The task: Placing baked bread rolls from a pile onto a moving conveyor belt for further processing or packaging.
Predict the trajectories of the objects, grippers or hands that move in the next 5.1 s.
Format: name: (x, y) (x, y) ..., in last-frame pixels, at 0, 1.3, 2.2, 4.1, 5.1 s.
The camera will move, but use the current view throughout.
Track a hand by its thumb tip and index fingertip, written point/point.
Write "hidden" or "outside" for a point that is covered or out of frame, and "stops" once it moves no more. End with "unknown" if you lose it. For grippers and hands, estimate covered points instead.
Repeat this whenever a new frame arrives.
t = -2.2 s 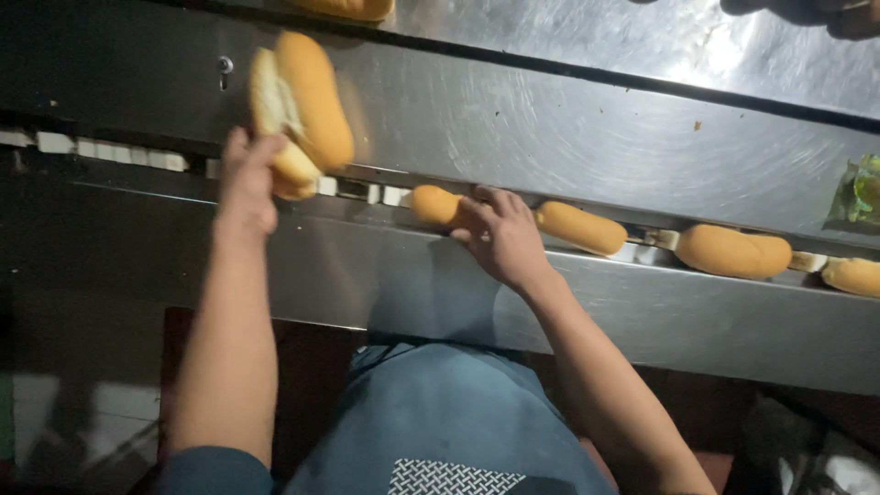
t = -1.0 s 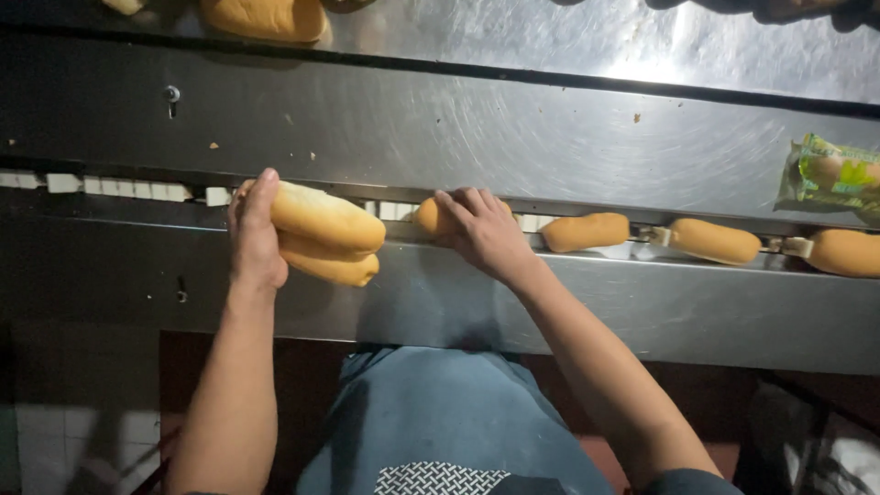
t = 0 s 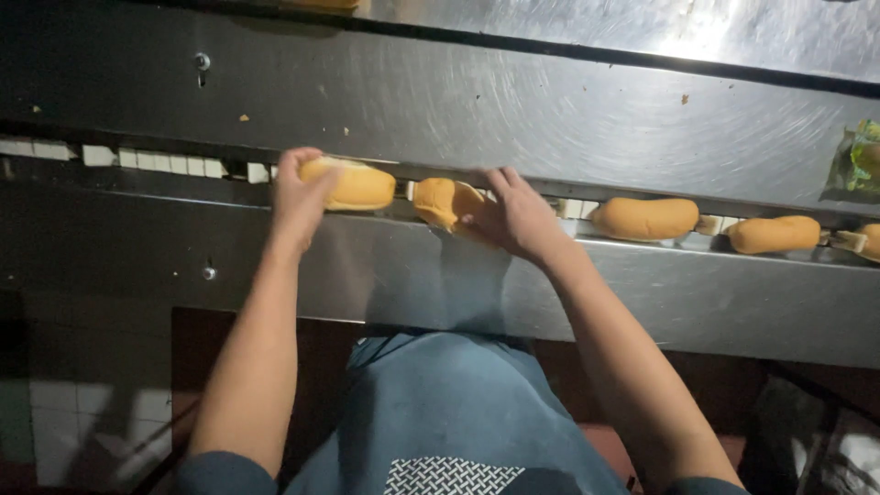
golden bread roll: (454, 203) (707, 212) (707, 212) hidden hidden
golden bread roll: (349, 184) (555, 206) (555, 206) hidden hidden
golden bread roll: hidden (631, 126) (563, 204) (563, 204) hidden
golden bread roll: hidden outside (426, 208) (688, 192) (688, 192)
golden bread roll: hidden hidden (442, 243) outside outside
left hand: (332, 158)/(316, 154) (371, 8)/outside (413, 272)/(431, 242) unknown
right hand: (470, 222)/(472, 179) (604, 152)/(644, 136) (475, 199)/(471, 165) outside (620, 203)/(639, 160)

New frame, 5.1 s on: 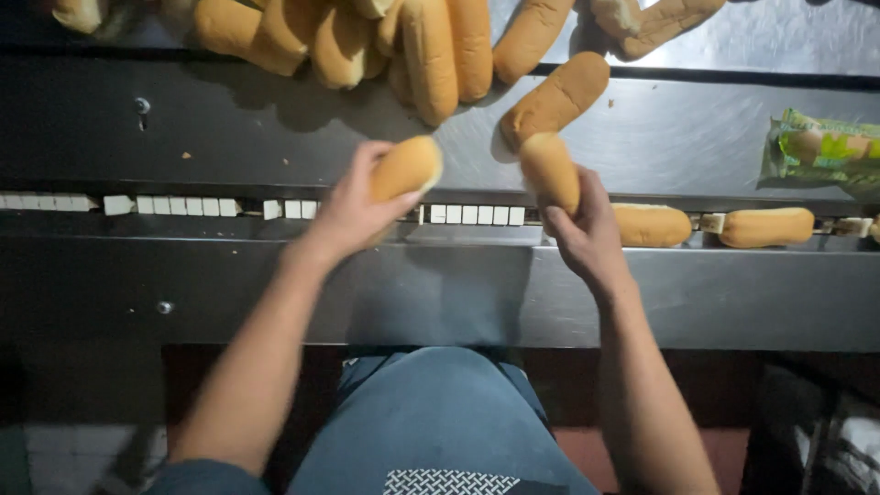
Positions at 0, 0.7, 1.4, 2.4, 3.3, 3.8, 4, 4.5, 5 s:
golden bread roll: (550, 173) (751, 210) (751, 210) (751, 210) hidden hidden hidden hidden hidden
golden bread roll: (403, 170) (616, 203) (616, 203) (616, 203) (616, 203) hidden hidden hidden hidden
golden bread roll: (557, 99) (557, 99) (471, 200) (742, 186) (742, 186) (742, 186) (742, 186) (742, 186) hidden
golden bread roll: (470, 44) (470, 44) (328, 148) (466, 213) (593, 189) stops
golden bread roll: (429, 58) (455, 57) (304, 187) (231, 230) (471, 189) stops
pale bread roll: hidden hidden (429, 54) (429, 54) (449, 30) (335, 179) (225, 214) (306, 211) (475, 197)
golden bread roll: (532, 34) (532, 34) (532, 34) (532, 34) (531, 28) (507, 180) (416, 220) (499, 231) (499, 231)
golden bread roll: hidden hidden hidden hidden hidden (463, 34) (463, 34) (463, 34) outside
left hand: (421, 204)/(398, 151) (467, 117)/(416, 82) (301, 177)/(284, 157) (228, 205)/(230, 193) (452, 97)/(430, 43) (309, 203)/(309, 192) (209, 209)/(207, 211) (280, 194)/(254, 190) (499, 51)/outside
right hand: (547, 211)/(559, 168) (606, 176)/(592, 129) (479, 230)/(480, 176) (462, 232)/(480, 185) (499, 36)/(538, 5) (514, 203)/(529, 151) (429, 241)/(412, 195) (492, 228)/(481, 188) (676, 44)/outside

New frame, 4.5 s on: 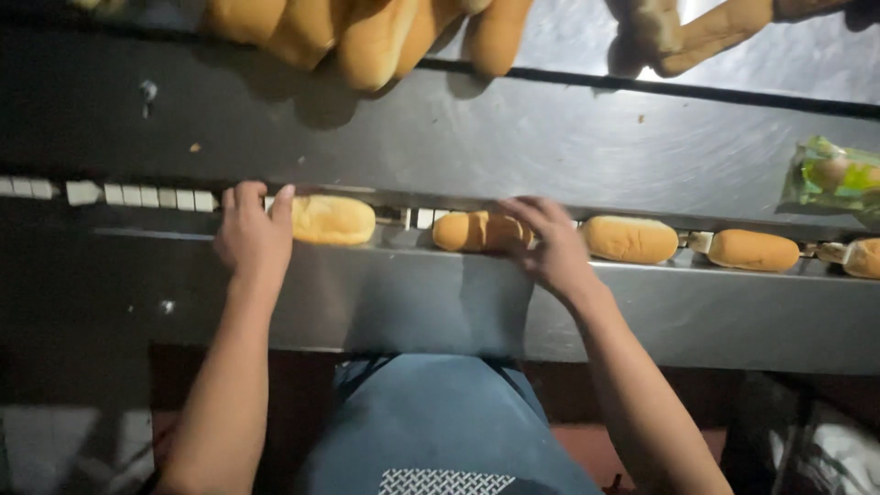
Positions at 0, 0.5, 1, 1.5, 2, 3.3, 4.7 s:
pale bread roll: (327, 219) (516, 223) (516, 223) (516, 223) (516, 223) (516, 223) hidden
golden bread roll: (499, 34) (519, 1) (391, 182) (259, 222) (338, 221) stops
flattened bread roll: (718, 32) (710, 46) (617, 178) (404, 231) (508, 233) stops
dented bread roll: hidden hidden hidden hidden hidden (377, 224) (647, 248)
golden bread roll: hidden hidden hidden hidden (479, 104) (38, 332) (525, 302)
golden bread roll: hidden hidden hidden hidden (366, 91) (123, 277) (320, 216)
left hand: (295, 194)/(268, 190) (532, 60)/outside (368, 176)/(371, 162) (248, 248)/(252, 204) (413, 164)/(374, 117) (155, 271)/(143, 251) (329, 205)/(288, 211)
right hand: (513, 242)/(506, 202) (714, 66)/(713, 12) (621, 180)/(598, 162) (417, 247)/(410, 212) (607, 133)/(642, 117) (388, 248)/(369, 208) (484, 243)/(479, 218)

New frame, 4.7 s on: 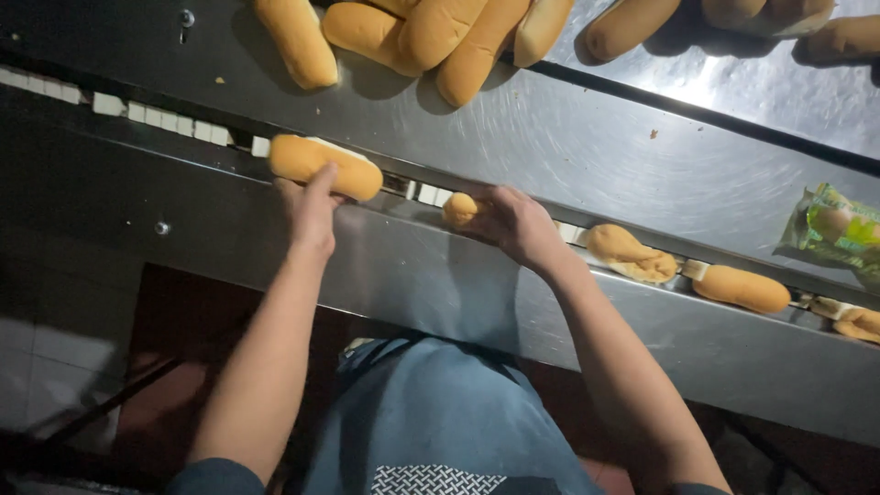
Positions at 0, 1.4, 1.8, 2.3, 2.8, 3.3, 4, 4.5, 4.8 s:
golden bread roll: (474, 213) (589, 233) (589, 233) (589, 233) (589, 233) hidden hidden hidden hidden
golden bread roll: (325, 166) (772, 283) (772, 283) (772, 283) (772, 283) (772, 283) hidden hidden hidden
golden bread roll: (296, 39) (244, 108) (300, 162) (654, 258) stops
golden bread roll: (481, 52) (501, 122) (440, 205) (812, 295) (812, 295) (812, 295) (812, 295) (812, 295) hidden
golden bread roll: (542, 28) (542, 28) (542, 28) (542, 28) (553, 60) (199, 164) (561, 195) stops
golden bread roll: (627, 26) (627, 26) (627, 26) (627, 26) (612, 44) (385, 193) (709, 243) stops
golden bread roll: (369, 36) (369, 36) (369, 36) (369, 36) (369, 36) (369, 36) (365, 25) (230, 91) (132, 122)
golden bread roll: (441, 26) (441, 26) (441, 26) (441, 26) (441, 26) (441, 26) (441, 26) (448, 99) (338, 173)
left hand: (336, 160)/(296, 160) (273, 159)/(240, 92) (291, 177)/(330, 155) (488, 78)/(489, 34) (536, 121)/(518, 51) (242, 201)/(242, 156) (365, 17)/(319, 5) (240, 85)/(213, 79) (180, 112)/(159, 101)
right hand: (476, 222)/(475, 197) (525, 185)/(538, 123) (480, 245)/(478, 205) (599, 76)/(621, 76) (603, 70)/(624, 40) (432, 215)/(425, 176) (433, 27)/(500, 21) (451, 143)/(470, 93) (381, 206)/(375, 167)

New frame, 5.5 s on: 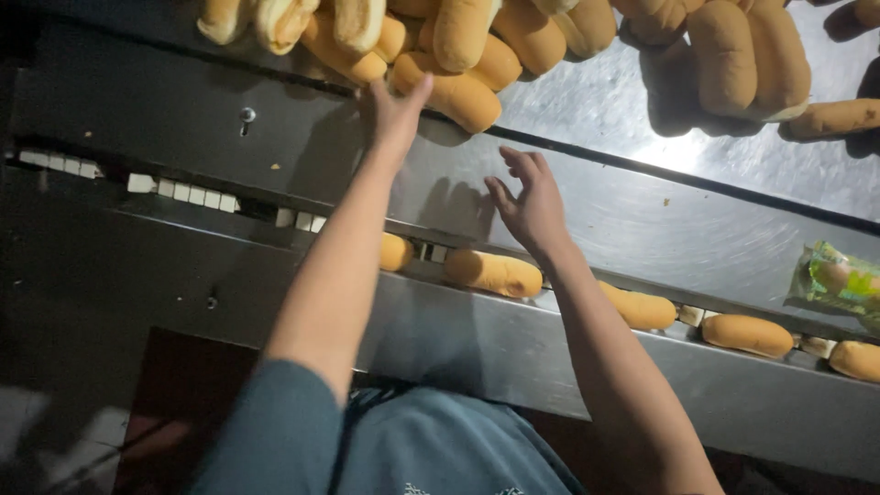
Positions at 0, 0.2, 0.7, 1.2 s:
golden bread roll: (447, 92) (462, 95) (444, 210) (494, 241)
pale torn bread roll: (495, 62) (495, 62) (443, 223) (312, 206)
left hand: (428, 75)/(385, 65) (449, 80)/(405, 75) (402, 216)/(391, 208) (310, 182)/(322, 179)
right hand: (489, 179)/(500, 149) (500, 196)/(506, 170) (460, 247)/(455, 216) (502, 234)/(513, 199)

